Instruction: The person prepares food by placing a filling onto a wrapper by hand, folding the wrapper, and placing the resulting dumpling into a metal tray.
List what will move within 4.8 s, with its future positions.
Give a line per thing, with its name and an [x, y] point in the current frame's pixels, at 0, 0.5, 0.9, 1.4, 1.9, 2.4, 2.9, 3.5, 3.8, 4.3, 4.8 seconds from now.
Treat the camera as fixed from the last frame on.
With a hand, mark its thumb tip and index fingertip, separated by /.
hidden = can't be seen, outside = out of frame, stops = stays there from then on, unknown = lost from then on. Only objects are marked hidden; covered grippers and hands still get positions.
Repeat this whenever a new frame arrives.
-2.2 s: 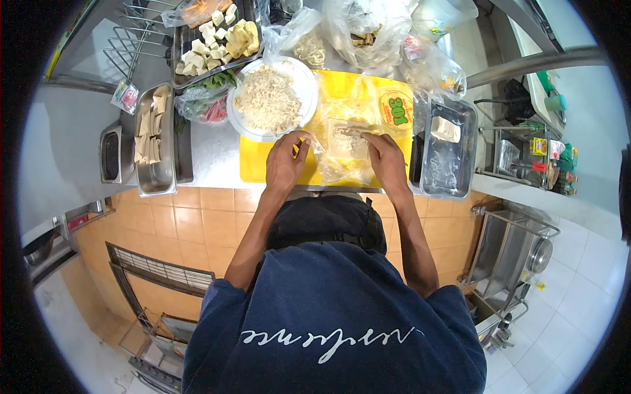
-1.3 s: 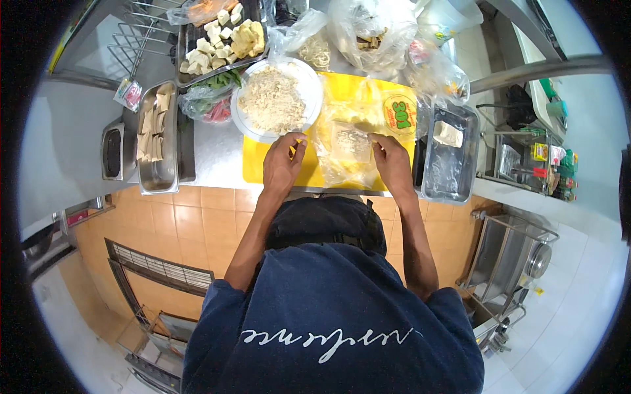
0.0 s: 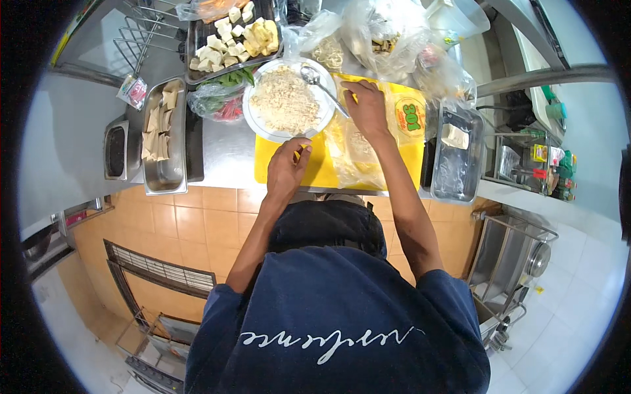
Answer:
left hand: [309, 149]/[307, 143] [340, 151]/[334, 148] [347, 155]/[338, 156] [349, 160]/[342, 161] [349, 162]/[342, 160] [355, 160]/[349, 157] [356, 157]/[349, 154] [348, 152]/[338, 142] [348, 152]/[342, 144] [360, 156]/[350, 146] [355, 162]/[346, 148]
right hand: [347, 95]/[344, 87] [384, 132]/[382, 128] [378, 135]/[379, 129] [373, 132]/[376, 128] [372, 133]/[372, 127] [373, 138]/[373, 133] [371, 138]/[370, 134] [373, 135]/[373, 130] [371, 134]/[371, 130] [365, 144]/[363, 138] [377, 164]/[380, 154]

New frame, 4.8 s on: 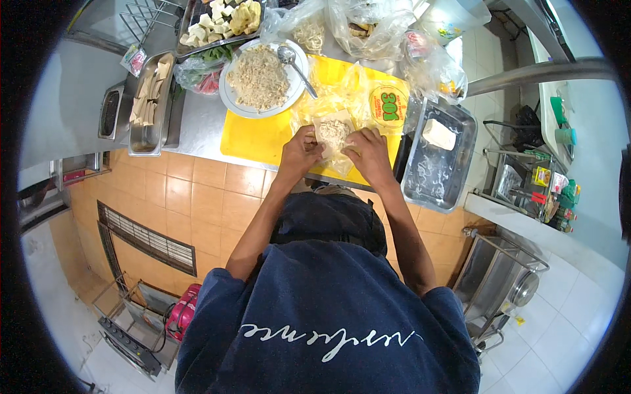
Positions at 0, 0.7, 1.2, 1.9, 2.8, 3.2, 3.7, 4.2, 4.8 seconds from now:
right hand: [346, 152]/[351, 142] [352, 145]/[354, 143] [341, 141]/[344, 137] [353, 130]/[352, 127] [345, 119]/[347, 113] [341, 125]/[341, 122] [336, 136]/[335, 131] [340, 142]/[334, 135] [341, 145]/[332, 135]

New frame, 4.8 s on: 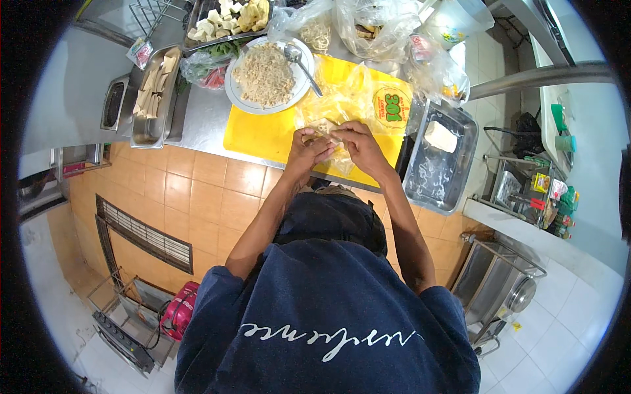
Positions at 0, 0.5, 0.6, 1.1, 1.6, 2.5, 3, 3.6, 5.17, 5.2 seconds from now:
pale square dumpling wrapper with filling: [328, 135] [327, 135] [329, 138] [333, 139] [335, 136] [337, 137] [336, 136] [344, 140] [335, 137] [335, 137]
left hand: [325, 140]/[313, 132] [317, 138]/[313, 122] [319, 142]/[329, 127] [331, 145]/[332, 134] [333, 139]/[329, 132] [336, 142]/[331, 130] [335, 145]/[331, 129] [334, 143]/[334, 134] [335, 143]/[327, 128] [335, 143]/[326, 128]
right hand: [343, 144]/[334, 134] [338, 143]/[333, 135] [339, 142]/[335, 135] [343, 139]/[343, 135] [342, 131]/[344, 129] [349, 144]/[348, 135] [346, 144]/[344, 134] [385, 135]/[379, 122] [342, 137]/[339, 128] [342, 137]/[338, 129]

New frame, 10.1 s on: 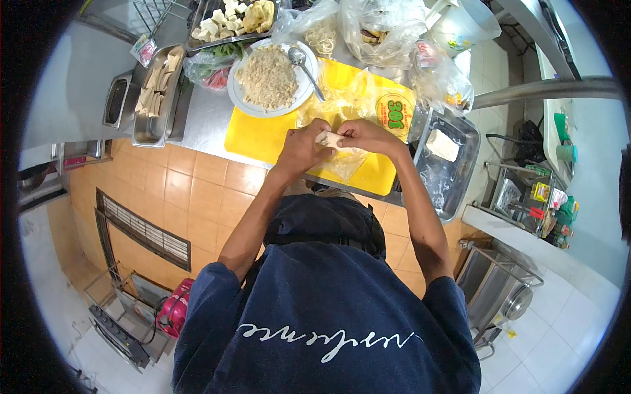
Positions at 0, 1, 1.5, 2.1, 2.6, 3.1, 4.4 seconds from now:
pale square dumpling wrapper with filling: [330, 140] [334, 129] [337, 135] [338, 143] stops
left hand: [332, 154]/[327, 131] [336, 133]/[336, 128] [337, 138]/[340, 134] [337, 145]/[343, 139] [338, 148]/[344, 142] [339, 149]/[345, 142] [342, 152]/[344, 139]
right hand: [338, 147]/[339, 141] [343, 131]/[346, 126] [355, 126]/[348, 128] [357, 133]/[352, 124] [365, 145]/[347, 135] [364, 143]/[349, 134] [351, 141]/[347, 132]

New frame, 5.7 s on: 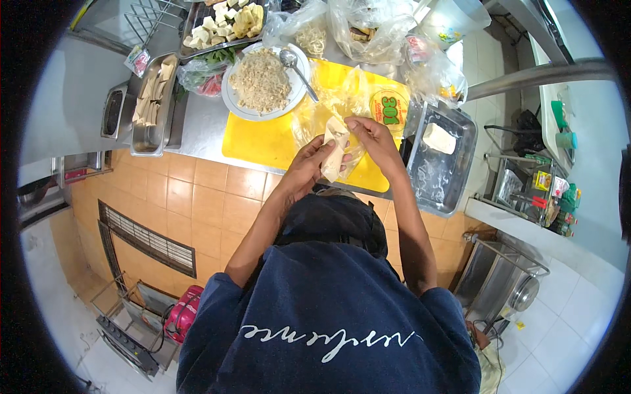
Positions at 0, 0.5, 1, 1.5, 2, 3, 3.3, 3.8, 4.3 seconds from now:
pale square dumpling wrapper with filling: [334, 148] [335, 151] [333, 149] [336, 154] [333, 158] [332, 158] [331, 159] [331, 161] [328, 154]
left hand: [332, 142]/[339, 137] [333, 147]/[336, 137] [331, 143]/[335, 135] [335, 147]/[338, 138] [331, 145]/[333, 135] [329, 138]/[331, 132] [326, 140]/[328, 132] [325, 138]/[327, 131] [325, 139]/[325, 128]
right hand: [352, 124]/[348, 119] [342, 131]/[340, 129] [345, 142]/[341, 136] [345, 138]/[341, 131] [344, 146]/[340, 137] [339, 143]/[338, 134] [343, 146]/[336, 138] [347, 152]/[337, 143] [344, 140]/[337, 129]

